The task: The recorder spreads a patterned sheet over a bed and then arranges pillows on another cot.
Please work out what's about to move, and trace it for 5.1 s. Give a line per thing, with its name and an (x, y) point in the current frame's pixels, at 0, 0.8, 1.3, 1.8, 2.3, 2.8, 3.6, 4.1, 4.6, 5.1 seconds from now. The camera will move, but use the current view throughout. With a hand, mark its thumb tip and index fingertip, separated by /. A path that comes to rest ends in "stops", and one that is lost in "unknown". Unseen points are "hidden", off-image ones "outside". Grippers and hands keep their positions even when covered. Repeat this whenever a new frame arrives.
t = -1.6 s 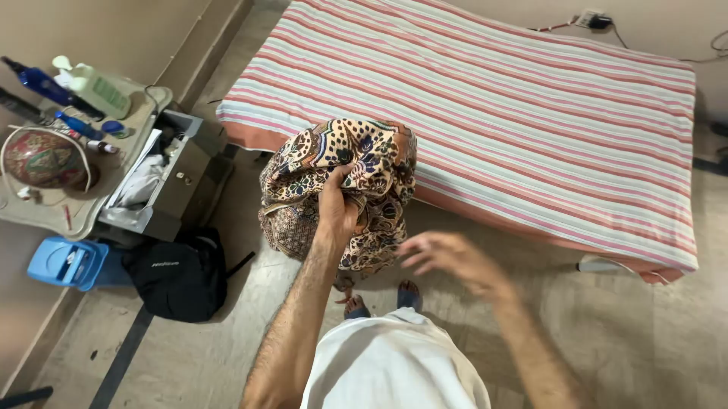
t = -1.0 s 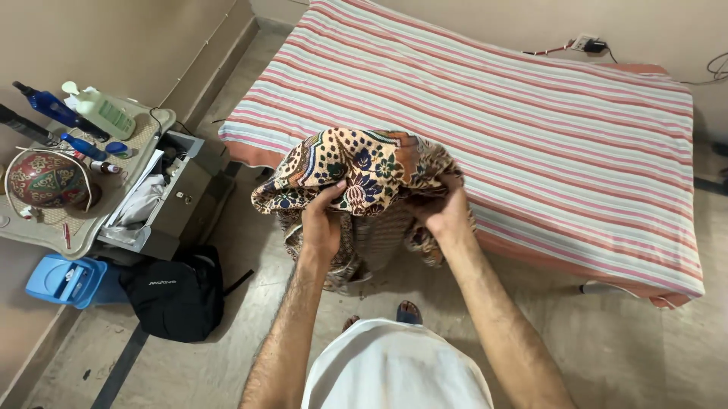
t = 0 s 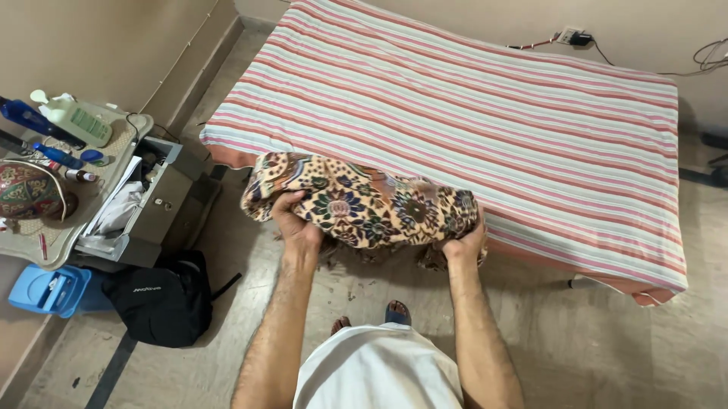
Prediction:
brown paisley patterned sheet: (364, 207) (336, 203) (401, 84) outside outside (420, 22) outside outside (472, 14) (443, 37)
left hand: (301, 194)/(299, 171) (197, 174)/(205, 149) (214, 6)/outside outside outside (332, 18)/(340, 17) (365, 26)/(367, 30) outside (338, 29)/(346, 32) (324, 27)/(333, 28)
right hand: (484, 212)/(464, 195) (519, 238)/(514, 225) (618, 99)/(616, 91) outside (531, 13)/(530, 20) (514, 90)/(511, 96) (423, 93)/(408, 103) (582, 43)/(574, 39) (697, 101)/(697, 76) (692, 158)/(686, 148)

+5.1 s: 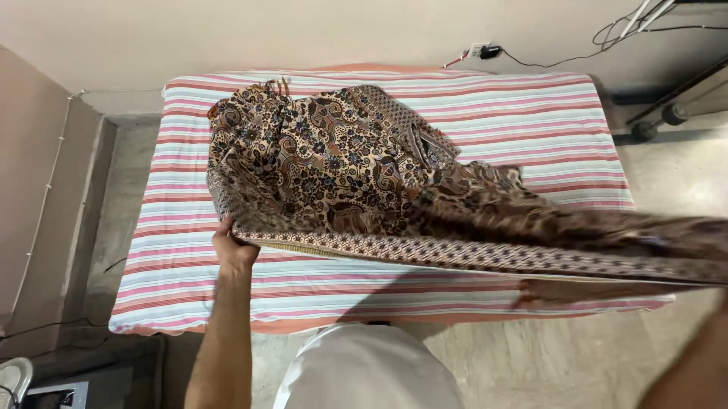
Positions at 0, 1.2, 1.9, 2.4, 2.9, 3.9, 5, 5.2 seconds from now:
brown paisley patterned sheet: (387, 187) (348, 198) (343, 221) (403, 244) (457, 252) (458, 188) (425, 156) (440, 157)
left hand: (229, 217)/(241, 205) (423, 285)/(420, 279) (394, 329)/(397, 329) outside/(563, 396) outside (670, 193)/(673, 187) (629, 151)/(611, 140) (681, 166)/(656, 151)
right hand: (711, 280)/(694, 256) (421, 314)/(404, 304) (485, 350)/(504, 325) (673, 391)/(654, 364) outside (702, 206)/(675, 211) (564, 47)/(547, 50) (580, 30)/(563, 37)

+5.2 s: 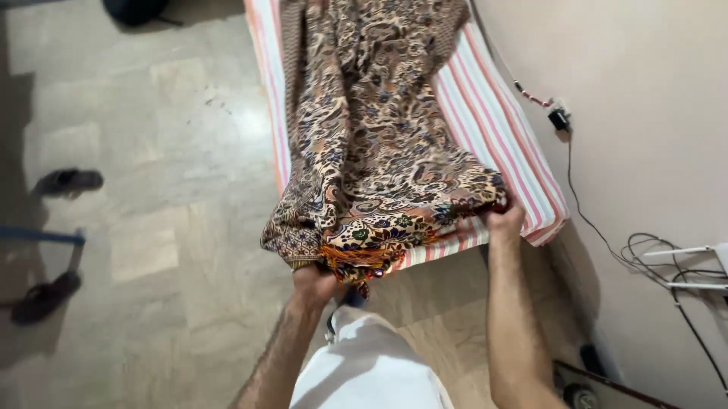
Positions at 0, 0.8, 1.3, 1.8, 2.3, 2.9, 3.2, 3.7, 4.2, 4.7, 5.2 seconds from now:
brown paisley patterned sheet: (370, 131) (383, 151) (407, 144) (401, 170) (454, 182) (432, 183) (415, 163) stops
left hand: (307, 234)/(330, 221) (326, 306)/(347, 286) (404, 308)/(420, 284) (333, 353)/(339, 325) (350, 350)/(352, 333) (363, 354)/(359, 342) (356, 357)/(348, 342) (309, 360)/(308, 347) (254, 342)/(259, 330) (190, 266)/(197, 260) (226, 200)/(237, 201)
right hand: (510, 189)/(498, 175) (550, 283)/(546, 281) (473, 284)/(443, 297) (598, 185)/(592, 180) (663, 241)/(658, 237) (595, 276)/(589, 276) (551, 269)/(544, 270) (447, 286)/(442, 284) (361, 289)/(360, 288) (321, 262)/(321, 266) (319, 242)/(313, 240)

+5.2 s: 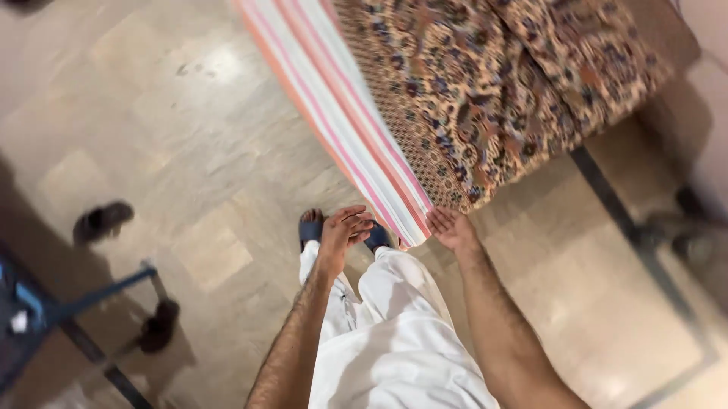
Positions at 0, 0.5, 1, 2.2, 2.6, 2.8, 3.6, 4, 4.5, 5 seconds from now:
brown paisley patterned sheet: (512, 80) (512, 80) (438, 92) (423, 109) (434, 10) stops
left hand: (358, 216)/(364, 209) (392, 177)/(396, 174) (404, 141)/(406, 143) (316, 156)/(316, 155) (305, 162)/(303, 161) (318, 161)/(309, 151) (387, 182)/(397, 141) (330, 148)/(329, 110) (164, 20)/outside outside
right hand: (447, 208)/(437, 207) (446, 224)/(439, 217) (452, 203)/(437, 208) (397, 282)/(396, 274) (391, 273)/(387, 269) (405, 252)/(404, 249) (477, 261)/(483, 251) (456, 212)/(462, 199) (316, 43)/(322, 37) outside

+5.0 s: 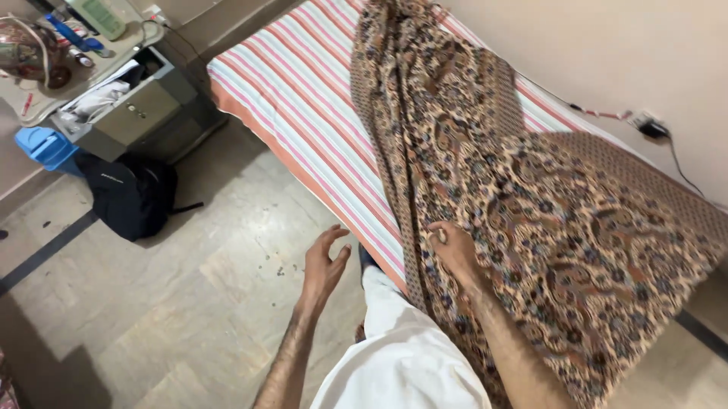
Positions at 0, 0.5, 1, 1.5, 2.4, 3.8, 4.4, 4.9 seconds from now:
brown paisley patterned sheet: (512, 210) (512, 210) (512, 210) (512, 210) (412, 91) outside outside outside
left hand: (347, 246)/(345, 230) (286, 120)/(286, 113) (295, 67)/(299, 65) (307, 71)/(312, 70) (349, 58)/(360, 76) outside outside outside
right hand: (432, 236)/(430, 227) (373, 135)/(373, 132) (349, 108)/(348, 112) (352, 124)/(351, 129) (350, 109)/(351, 107) outside outside outside

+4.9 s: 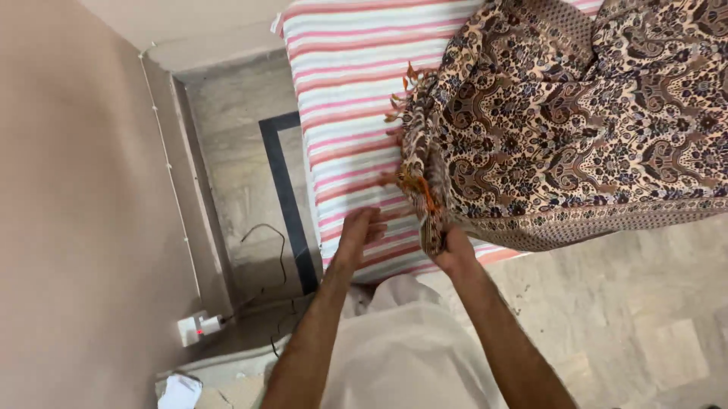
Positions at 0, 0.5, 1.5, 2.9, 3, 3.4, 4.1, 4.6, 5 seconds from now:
brown paisley patterned sheet: (569, 131) (558, 137) (465, 147) (510, 58) (516, 59) (536, 42) (514, 76) (525, 47) (520, 44)
left hand: (373, 210)/(381, 210) (400, 146)/(408, 150) (344, 99)/(358, 96) (390, 84)/(396, 90) (394, 85)/(402, 93) (411, 46)/(405, 64) outside outside outside
right hand: (439, 220)/(434, 212) (435, 219)/(422, 212) (386, 268)/(387, 261) (394, 99)/(379, 109) (398, 96)/(384, 103) (398, 97)/(383, 99) (403, 154)/(400, 152) (393, 145)/(385, 143) (394, 155)/(391, 159)

